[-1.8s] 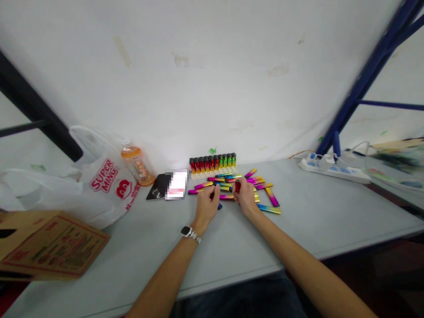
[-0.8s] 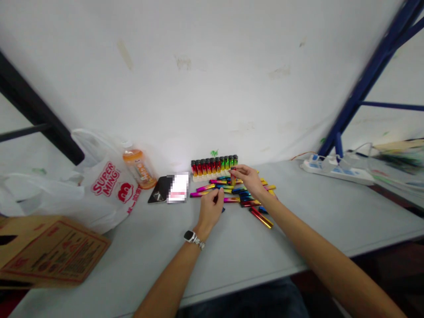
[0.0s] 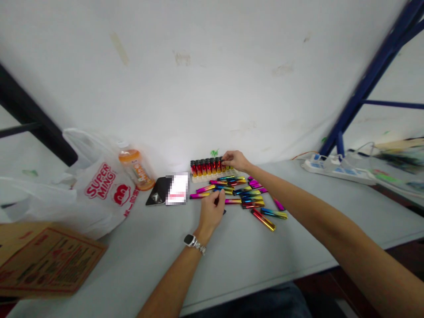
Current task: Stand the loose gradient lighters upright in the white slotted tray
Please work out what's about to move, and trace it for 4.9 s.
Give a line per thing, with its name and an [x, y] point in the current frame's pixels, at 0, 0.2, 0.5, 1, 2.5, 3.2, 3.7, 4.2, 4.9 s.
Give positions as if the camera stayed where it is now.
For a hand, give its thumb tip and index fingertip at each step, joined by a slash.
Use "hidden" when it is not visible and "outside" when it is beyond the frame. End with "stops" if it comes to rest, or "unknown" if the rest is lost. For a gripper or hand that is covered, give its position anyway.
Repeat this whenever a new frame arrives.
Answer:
red-gold gradient lighter: [237, 184] [237, 184] [237, 184] [239, 182] [247, 188] [249, 189] [249, 189] [243, 176] [236, 162]
right hand: [223, 163]/[223, 161] [224, 162]/[223, 162] [231, 168]/[226, 158] [241, 184]/[237, 180] [243, 175]/[238, 190] [246, 178]/[243, 190] [246, 177]/[242, 191] unknown

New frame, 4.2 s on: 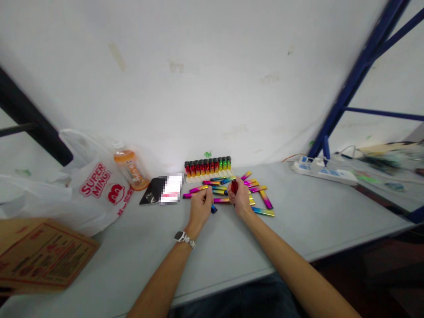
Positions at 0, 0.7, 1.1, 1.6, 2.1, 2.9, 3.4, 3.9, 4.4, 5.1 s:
red-gold gradient lighter: [231, 176] [226, 163] [220, 165] stops
red-gold gradient lighter: [251, 217] [251, 217] [251, 217] [251, 217] [251, 217] hidden hidden hidden [225, 191] [231, 192]

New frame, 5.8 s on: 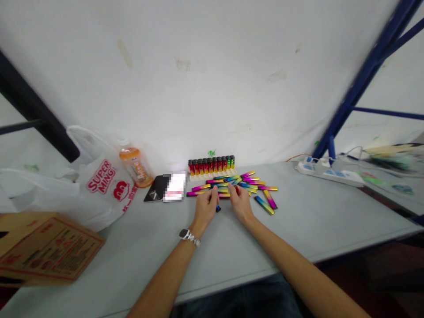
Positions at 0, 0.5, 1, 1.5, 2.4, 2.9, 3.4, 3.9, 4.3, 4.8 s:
red-gold gradient lighter: [236, 190] [236, 191] [234, 174] [229, 163] stops
red-gold gradient lighter: [241, 191] [241, 191] [241, 191] [241, 191] [241, 191] [239, 192] [227, 176] [232, 186] [229, 188] [234, 185]
right hand: [229, 186]/[232, 196] [228, 187]/[231, 196] [227, 174]/[229, 172] [231, 162]/[229, 160] [230, 169]/[228, 158] [236, 194]/[238, 192] [223, 171]/[228, 174] [233, 176]/[232, 189] [228, 176]/[226, 186] [228, 180]/[232, 188]

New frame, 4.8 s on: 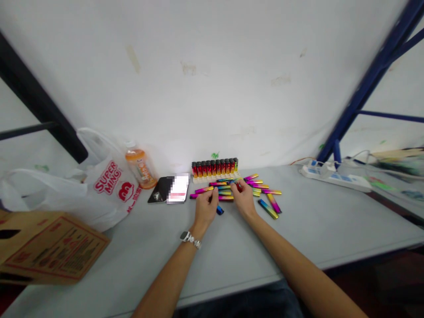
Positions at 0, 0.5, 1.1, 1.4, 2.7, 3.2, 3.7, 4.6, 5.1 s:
red-gold gradient lighter: [238, 187] [240, 187] [239, 178] [239, 167] [236, 166] stops
left hand: [217, 188]/[216, 203] [219, 188]/[217, 204] [223, 189]/[220, 206] [223, 189]/[219, 205] [214, 187]/[214, 201] [204, 185]/[206, 198] [218, 186]/[223, 196] [225, 188]/[219, 204] [227, 189]/[220, 205]
right hand: [232, 182]/[235, 190] [233, 181]/[236, 191] [233, 176]/[235, 175] [241, 167]/[240, 164] [236, 173]/[235, 161] [223, 201]/[225, 199] [219, 192]/[226, 200] [223, 197]/[224, 201] [222, 200]/[225, 205]

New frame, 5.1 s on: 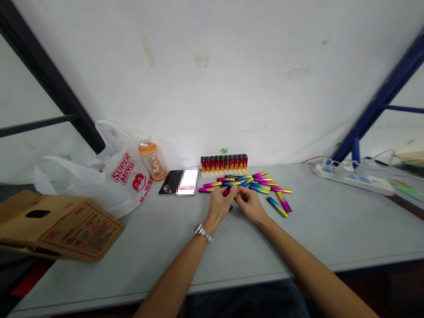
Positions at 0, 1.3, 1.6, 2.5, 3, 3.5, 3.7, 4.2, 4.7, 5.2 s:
magenta-gold gradient lighter: [228, 191] [225, 194] [220, 197] [203, 166] stops
magenta-gold gradient lighter: [212, 185] [212, 185] [212, 185] [212, 185] [212, 185] [212, 185] [212, 182] [227, 185] [234, 187] [234, 186]
left hand: [237, 184]/[229, 200] [222, 180]/[226, 199] [210, 177]/[222, 200] [211, 192]/[211, 203] [211, 193]/[210, 203] [207, 194]/[207, 203] [208, 193]/[208, 202] [211, 192]/[211, 202] stops
right hand: [231, 195]/[234, 201] [230, 193]/[224, 186] [222, 196]/[217, 193] [205, 165]/[200, 164] [204, 167]/[200, 164] [213, 188]/[211, 184] [211, 187]/[212, 182] [225, 175]/[224, 177] [228, 184]/[228, 192] [228, 181]/[228, 191]

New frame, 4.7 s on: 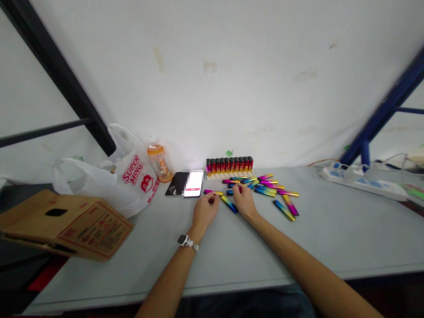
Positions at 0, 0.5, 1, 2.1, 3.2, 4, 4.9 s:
magenta-gold gradient lighter: [240, 189] [240, 189] [239, 190] [213, 166] stops
magenta-gold gradient lighter: [213, 193] [213, 193] [213, 193] [213, 193] [212, 194] [232, 184] [244, 192]
left hand: [217, 195]/[217, 205] [218, 196]/[217, 205] [218, 196]/[217, 206] [218, 196]/[216, 206] [207, 206]/[207, 211] [215, 196]/[211, 206] [228, 192]/[224, 201]
right hand: [234, 186]/[234, 194] [234, 183]/[234, 193] [234, 188]/[235, 196] [212, 167]/[215, 163] [209, 189]/[211, 185] [230, 179]/[233, 181] [236, 188]/[237, 198]

